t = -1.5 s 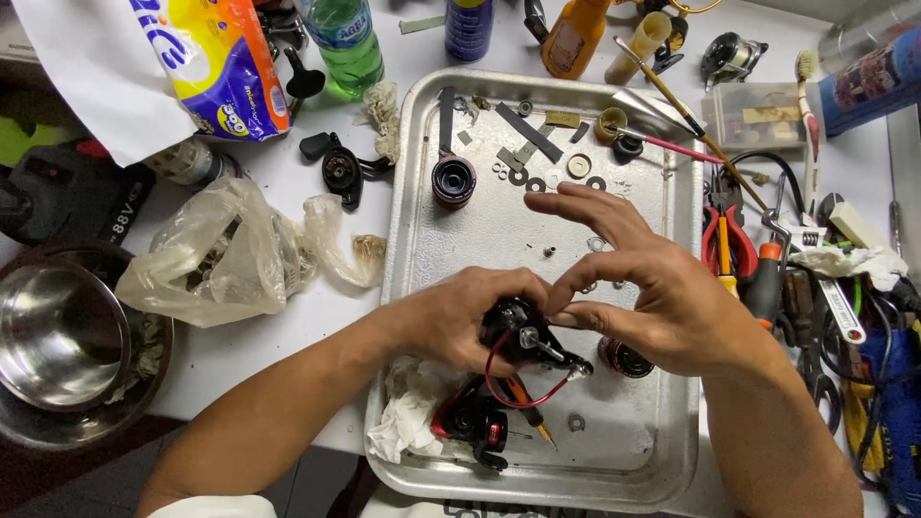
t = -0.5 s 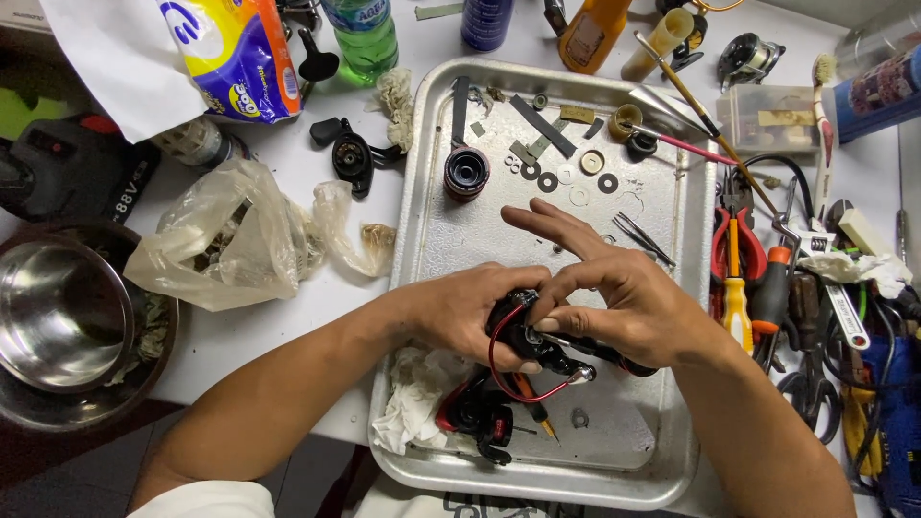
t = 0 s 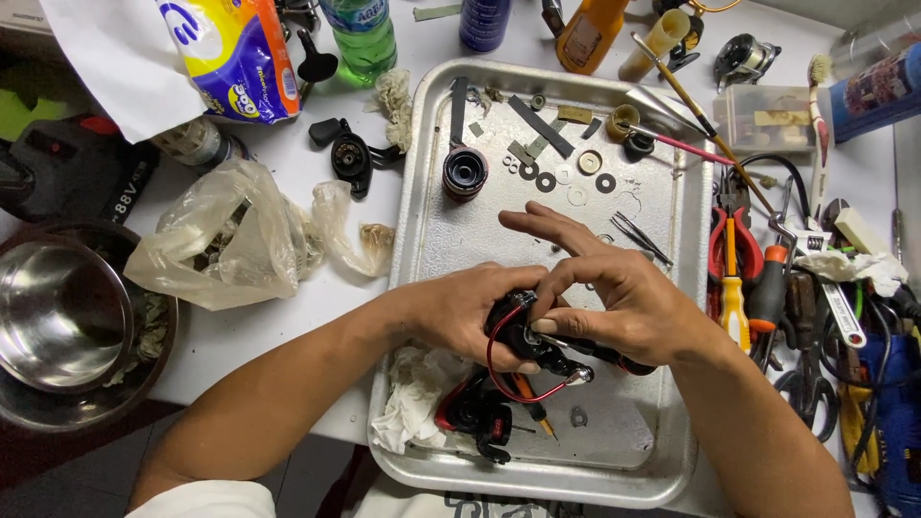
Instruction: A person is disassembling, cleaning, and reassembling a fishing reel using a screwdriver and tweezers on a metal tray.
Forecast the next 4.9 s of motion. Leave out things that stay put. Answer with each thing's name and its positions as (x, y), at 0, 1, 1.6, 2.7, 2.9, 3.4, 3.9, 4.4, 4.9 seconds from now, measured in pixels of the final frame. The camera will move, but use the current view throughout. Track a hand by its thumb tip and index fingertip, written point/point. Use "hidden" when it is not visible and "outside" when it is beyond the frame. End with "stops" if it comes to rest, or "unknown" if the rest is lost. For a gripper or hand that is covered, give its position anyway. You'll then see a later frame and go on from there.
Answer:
black spinning reel with red bail wire: (524, 331) (528, 337) (527, 339) (495, 258) (480, 236) (486, 234) (495, 245) (515, 269) (513, 259)
yellow screwdriver with orange shaft: (731, 286) (731, 286) (731, 286) (731, 286) (731, 286) (731, 286) (738, 290) (836, 274) (709, 277)
left hand: (531, 372)/(554, 320) (536, 376)/(547, 331) (534, 378)/(545, 332) (519, 298)/(535, 240) (510, 274)/(516, 217) (517, 270)/(514, 218) (524, 276)/(524, 226) (541, 297)/(545, 247) (539, 284)/(540, 242)
right hand: (543, 325)/(537, 324) (542, 332)/(535, 290) (540, 336)/(528, 284) (738, 176)/(710, 184) (745, 179)/(744, 162) (867, 156)/(849, 201) (724, 315)/(767, 318) (808, 297)/(840, 273) (736, 287)/(751, 270)

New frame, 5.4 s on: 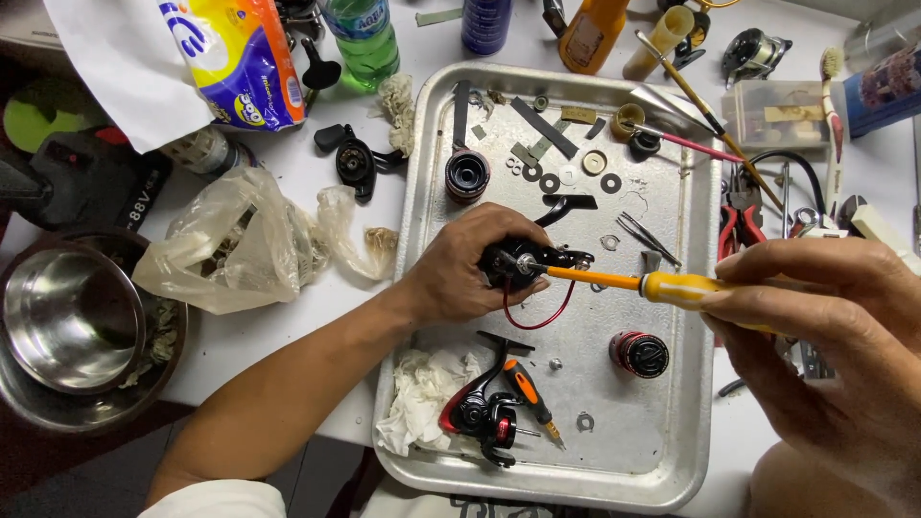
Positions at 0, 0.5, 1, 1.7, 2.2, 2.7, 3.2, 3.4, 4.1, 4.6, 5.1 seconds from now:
yellow screwdriver with orange shaft: (676, 289) (661, 289) (660, 289) (664, 309) (660, 298) (655, 297) (651, 297) (655, 287) (643, 313) (641, 321) (654, 329)
left hand: (545, 286)/(546, 241) (544, 289)/(549, 246) (545, 290)/(549, 247) (545, 291)/(551, 247) (545, 285)/(550, 249) (542, 283)/(548, 244) (536, 274)/(542, 235) (536, 272)/(542, 233) (527, 276)/(540, 235) (515, 264)/(540, 234) (507, 247)/(541, 243)
right hand: (714, 307)/(717, 290) (697, 307)/(691, 297) (693, 306)/(683, 297) (675, 346)/(748, 270) (734, 352)/(765, 246) (737, 348)/(749, 273) (711, 329)/(743, 282) (703, 313)/(741, 260) (684, 308)/(668, 301) (649, 324)/(657, 312) (641, 328)/(644, 318)

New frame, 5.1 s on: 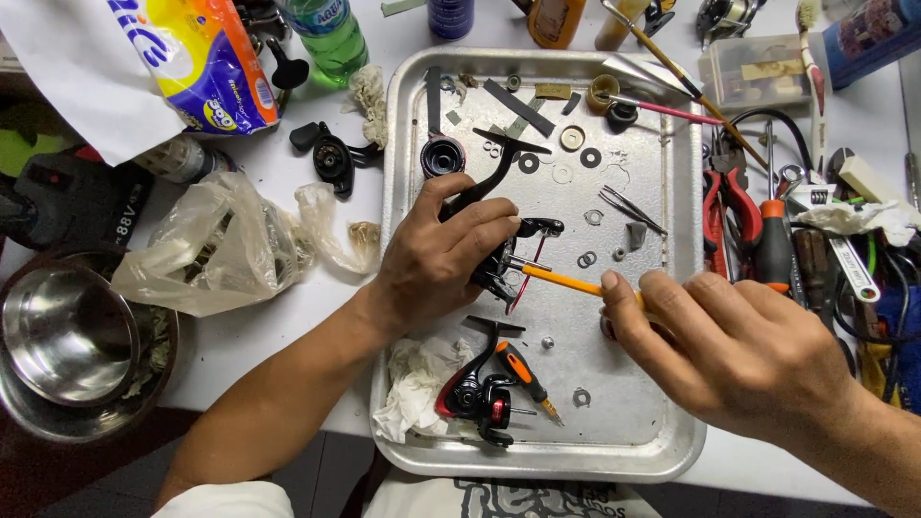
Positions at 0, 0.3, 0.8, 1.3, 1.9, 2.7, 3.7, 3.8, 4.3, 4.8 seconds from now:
black spinning reel with red bail wire: (491, 252) (494, 253) (495, 254) (495, 256) (502, 261) (484, 246) (434, 181) stops
yellow screwdriver with orange shaft: (622, 296) (622, 311) (621, 312) (619, 314) (621, 320) (697, 289) (692, 224) (732, 221) (705, 261) (675, 267)
left hand: (483, 229)/(513, 222) (483, 227)/(517, 227) (488, 232)/(518, 227) (480, 232)/(519, 229) (485, 235)/(525, 234) (511, 256)/(508, 214) (465, 213)/(458, 150) stops
right hand: (616, 298)/(618, 288) (611, 313)/(597, 327) (606, 311)/(607, 336) (599, 332)/(608, 301) (601, 334)/(604, 315) (672, 307)/(674, 268) (649, 218)/(635, 209) (674, 220)/(688, 201) (683, 280)/(693, 270) (687, 275)/(695, 280)

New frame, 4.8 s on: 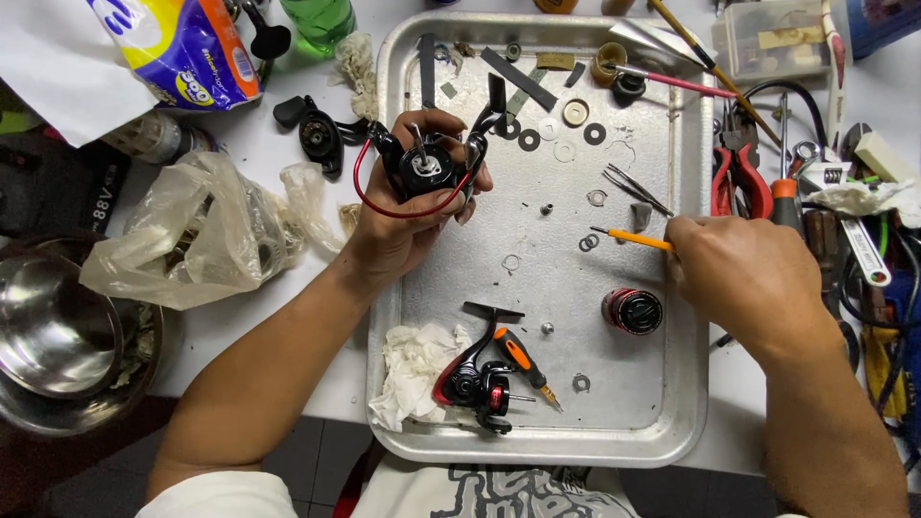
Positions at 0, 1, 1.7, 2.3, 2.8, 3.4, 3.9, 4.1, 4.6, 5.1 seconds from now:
black spinning reel with red bail wire: (427, 165) (440, 175) (441, 177) (442, 176) (441, 176) (442, 177) (442, 176) (445, 178) (447, 182) (474, 220)
yellow screwdriver with orange shaft: (679, 250) (716, 243) (702, 243) (688, 257) (693, 258) (696, 262) (693, 261) (683, 265) (674, 264) (701, 257)
left hand: (460, 201)/(456, 126) (465, 209)/(465, 136) (468, 210)/(466, 135) (467, 211)/(465, 136) (467, 211)/(465, 136) (469, 212)/(467, 136) (470, 213)/(468, 137) (471, 216)/(469, 139) (473, 220)/(472, 144) (504, 258)/(499, 176)
right hand: (692, 259)/(700, 264) (699, 256)/(697, 238) (680, 256)/(690, 245) (702, 263)/(697, 261) (688, 262)/(701, 260) (682, 271)/(679, 249) (664, 271)/(655, 240) (649, 273)/(653, 246) (647, 267)/(651, 251) (663, 273)/(664, 247)

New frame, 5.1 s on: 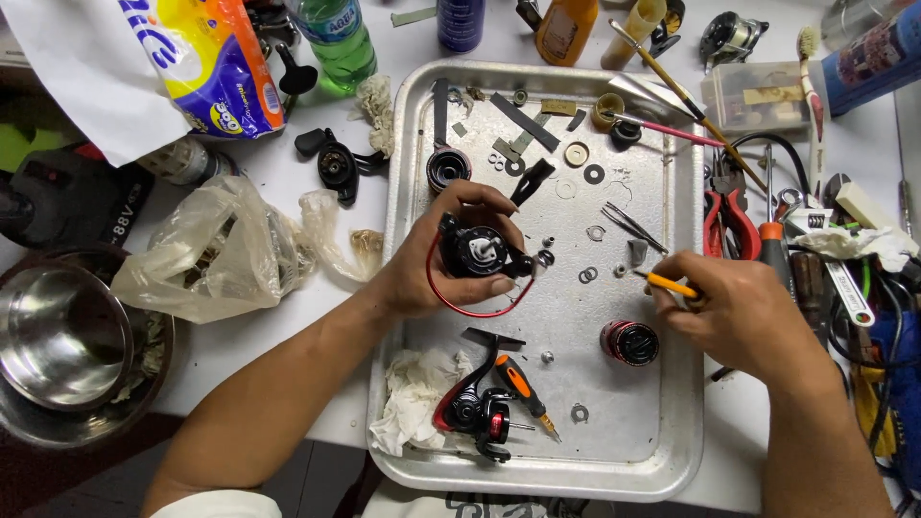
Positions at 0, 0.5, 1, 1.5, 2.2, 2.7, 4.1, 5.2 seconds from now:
black spinning reel with red bail wire: (482, 250) (507, 294) (506, 295) (507, 295) (515, 295) (519, 295) (504, 324) (502, 324)
yellow screwdriver with orange shaft: (694, 294) (718, 285) (668, 267) (650, 285) (637, 282) (630, 276) (602, 296) hidden
left hand: (510, 287)/(507, 211) (524, 332)/(543, 260) (521, 337)/(546, 270) (525, 337)/(544, 269) (534, 338)/(545, 284) (536, 338)/(549, 278) (531, 266)/(539, 291) (522, 266)/(526, 293)
right hand: (658, 308)/(658, 283) (647, 295)/(634, 287) (601, 277)/(583, 269) (579, 301)/(569, 294) (570, 298)/(562, 295) (565, 292)/(564, 271) (561, 264)/(541, 228) (614, 343)/(549, 276)

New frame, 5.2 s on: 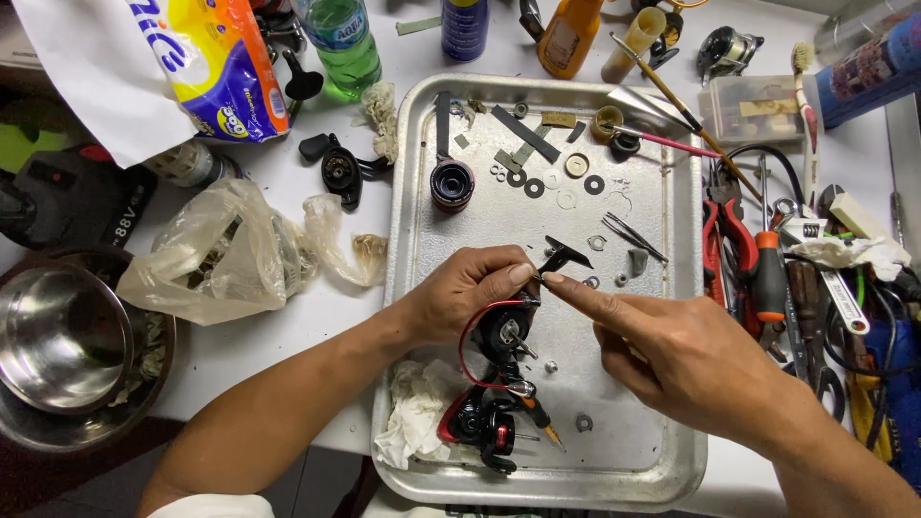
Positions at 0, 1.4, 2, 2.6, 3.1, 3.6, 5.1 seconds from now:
black spinning reel with red bail wire: (505, 328) (505, 337) (510, 309) (512, 298) (513, 299) (516, 306) (517, 313)
yellow screwdriver with orange shaft: hidden (621, 337) (608, 364) (614, 368) (613, 371) (619, 371) (611, 372)
left hand: (526, 271)/(530, 298) (533, 285)/(537, 314) (512, 264)/(528, 275) (510, 267)/(524, 261) (511, 270)/(524, 264) (515, 280)/(528, 273) (522, 296)/(532, 290)
right hand: (616, 349)/(553, 281) (612, 354)/(559, 292) (596, 357)/(538, 326) (579, 340)/(532, 310) (572, 340)/(531, 313) (565, 354)/(589, 366) (559, 358)/(585, 382)

